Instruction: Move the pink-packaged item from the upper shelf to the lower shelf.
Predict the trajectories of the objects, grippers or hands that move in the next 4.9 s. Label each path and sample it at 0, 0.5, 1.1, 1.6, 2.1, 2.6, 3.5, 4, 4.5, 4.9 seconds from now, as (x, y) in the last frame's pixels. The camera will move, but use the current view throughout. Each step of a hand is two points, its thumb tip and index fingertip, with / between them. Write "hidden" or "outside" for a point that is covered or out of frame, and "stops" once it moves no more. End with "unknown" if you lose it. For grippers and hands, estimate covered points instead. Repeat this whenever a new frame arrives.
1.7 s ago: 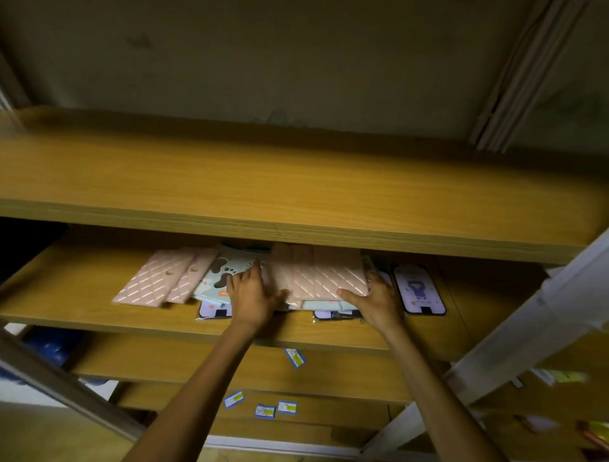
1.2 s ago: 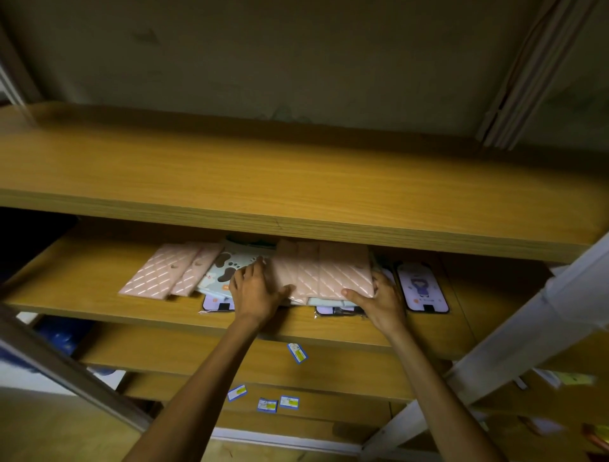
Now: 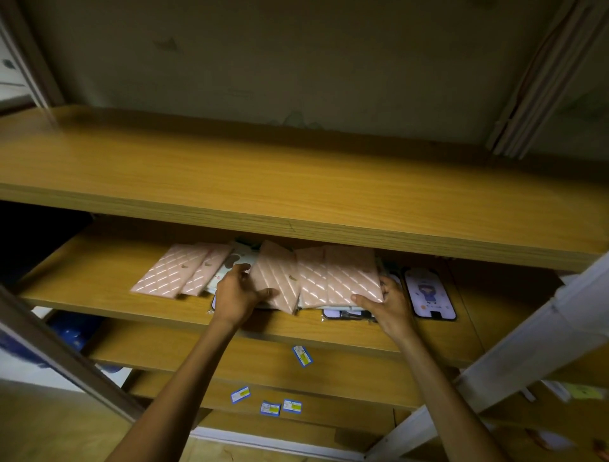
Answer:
pink quilted packet: (276, 276) (267, 272) (290, 286) (457, 407) outside outside outside outside hidden hidden
pink quilted packet: (353, 275) (363, 276) (398, 294) outside outside outside outside (571, 323) (558, 330) (557, 329)
left hand: (278, 293)/(250, 267) (262, 288)/(244, 263) (279, 312)/(268, 270) (434, 448)/(428, 370) outside outside outside/(571, 317) (604, 358)/(573, 310) (590, 357)/(563, 312) outside/(578, 350)
right hand: (351, 298)/(363, 280) (371, 287)/(381, 275) (408, 322)/(426, 292) outside outside outside outside outside outside outside

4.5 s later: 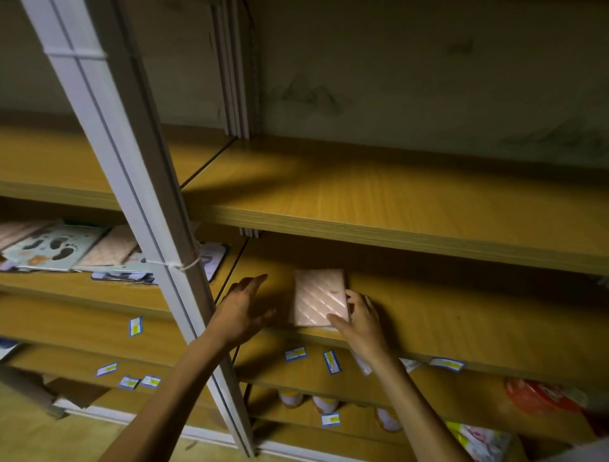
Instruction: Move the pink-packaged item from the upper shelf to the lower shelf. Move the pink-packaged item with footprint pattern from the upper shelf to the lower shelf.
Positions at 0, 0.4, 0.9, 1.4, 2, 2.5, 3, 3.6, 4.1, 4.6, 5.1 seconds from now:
pink quilted packet: (10, 231) (10, 231) (10, 231) (10, 231) (10, 231) (10, 231) (7, 243) (14, 243) (2, 246) (25, 257) (74, 322)
footprint packet with orange bear: (60, 247) (60, 247) (60, 247) (60, 247) (60, 247) (60, 247) (60, 247) (44, 247) (35, 248) (26, 270) (1, 416)
left hand: (274, 309)/(266, 270) (261, 338)/(249, 299) (81, 419)/(61, 375) outside outside outside outside outside outside outside (8, 333)/(35, 288)
right hand: (327, 313)/(343, 290) (306, 322)/(311, 289) (156, 383)/(147, 347) (24, 353)/(29, 321) (21, 278)/(30, 255) (43, 254)/(65, 235) (14, 251)/(76, 242) (20, 260)/(63, 236) (27, 257)/(51, 240) (16, 285)/(53, 265) outside/(22, 433)

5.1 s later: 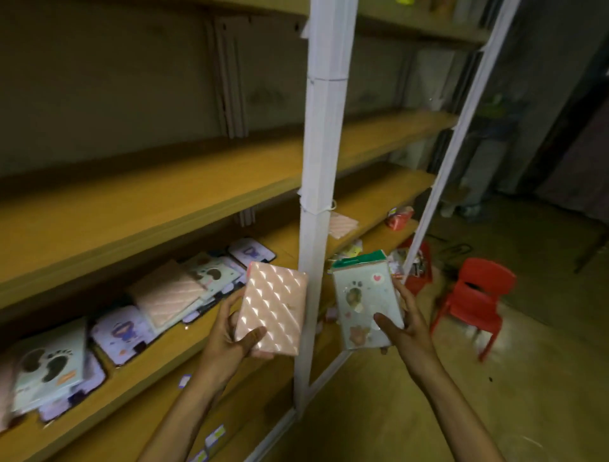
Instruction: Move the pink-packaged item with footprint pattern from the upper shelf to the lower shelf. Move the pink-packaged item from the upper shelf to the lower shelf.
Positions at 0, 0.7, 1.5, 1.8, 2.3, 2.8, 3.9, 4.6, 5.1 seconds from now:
pink quilted packet: (272, 310) (375, 244) (333, 211) (328, 221) (337, 216) (336, 221) stops
footprint packet with orange bear: (366, 301) (442, 251) (386, 195) (383, 192) (381, 192) (371, 199) stops
left hand: (265, 333)/(250, 294) (382, 253)/(364, 228) (348, 210)/(329, 197) (343, 221)/(331, 218) (366, 212)/(344, 198) (372, 211)/(352, 195) (382, 300)/(344, 306) (264, 433)/(204, 438) (124, 405)/(62, 392)
right hand: (376, 314)/(391, 280) (451, 257)/(461, 237) (394, 194)/(394, 183) (392, 191)/(389, 180) (393, 191)/(387, 180) (381, 195)/(377, 186) (371, 257)/(349, 245) (282, 336)/(251, 315) (185, 325)/(165, 303)

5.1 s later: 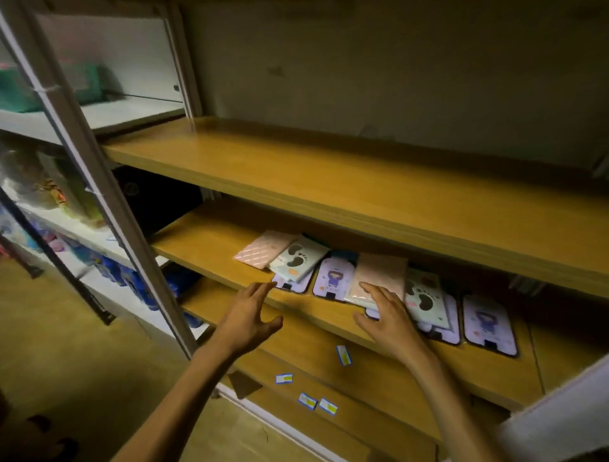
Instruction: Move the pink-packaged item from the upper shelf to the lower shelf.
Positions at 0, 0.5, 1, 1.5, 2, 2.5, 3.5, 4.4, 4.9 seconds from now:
pink quilted packet: (264, 249) (264, 249) (269, 247) (278, 253) (282, 257) (338, 280) outside outside outside
pink quilted packet: (379, 280) (379, 280) (371, 275) (357, 274) (353, 271) (390, 299) hidden outside outside
left hand: (285, 314)/(276, 274) (277, 262)/(268, 246) (268, 258)/(251, 239) (268, 265)/(255, 233) (264, 260)/(264, 236) (317, 288)/(321, 256) outside outside outside
right hand: (355, 312)/(361, 283) (375, 297)/(393, 279) (361, 291)/(397, 277) (355, 292)/(393, 275) (362, 291)/(378, 277) (407, 336)/(450, 318) unknown

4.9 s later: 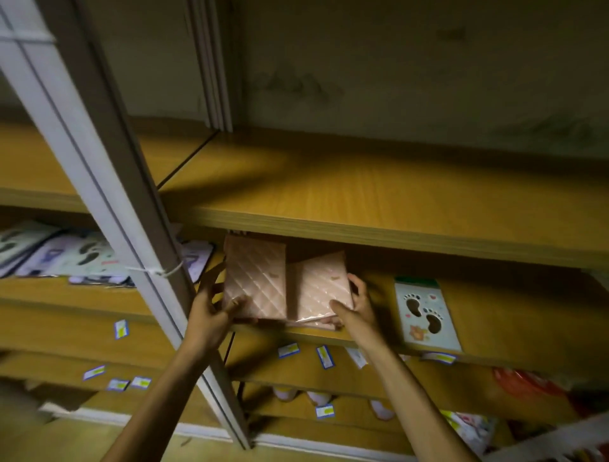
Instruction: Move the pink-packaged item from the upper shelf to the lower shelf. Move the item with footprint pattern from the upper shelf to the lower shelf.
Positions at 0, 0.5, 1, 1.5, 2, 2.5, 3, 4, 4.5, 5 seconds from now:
pink quilted packet: (255, 278) (261, 279) (307, 287) (311, 298) stops
pink quilted packet: (322, 287) (328, 299) (328, 299) hidden hidden hidden hidden hidden hidden hidden
footprint packet with red cartoon face: (127, 255) (127, 255) (127, 255) (127, 255) (127, 255) (127, 255) (127, 255) (121, 252) (104, 259) (101, 264)
left hand: (248, 296)/(231, 268) (252, 294)/(234, 265) (297, 298)/(282, 269) (295, 314)/(272, 282) (169, 406)/(147, 361) outside outside outside outside outside
right hand: (330, 307)/(343, 278) (330, 306)/(345, 278) (364, 305)/(370, 273) (373, 311)/(375, 280) (247, 352)/(240, 312) (46, 385)/(42, 343) outside (96, 263)/(141, 247) (80, 273)/(127, 251) (89, 276)/(114, 265)

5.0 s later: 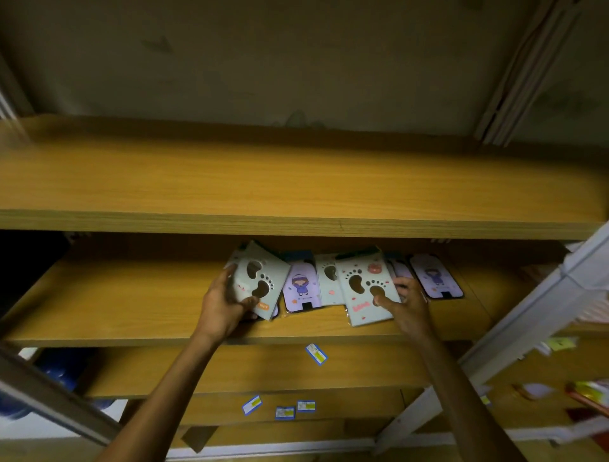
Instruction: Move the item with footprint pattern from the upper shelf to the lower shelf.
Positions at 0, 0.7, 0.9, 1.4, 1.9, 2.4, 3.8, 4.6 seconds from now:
footprint packet with white cat: (258, 279) (341, 296) (404, 320) outside outside outside outside outside
footprint packet with red cartoon face: (368, 287) (444, 317) (528, 362) outside outside outside outside hidden
left hand: (256, 300)/(237, 265) (327, 324)/(324, 282) (389, 349)/(391, 305) outside outside outside outside outside
right hand: (375, 300)/(390, 286) (460, 334)/(480, 314) (552, 392)/(581, 364) outside outside outside outside outside

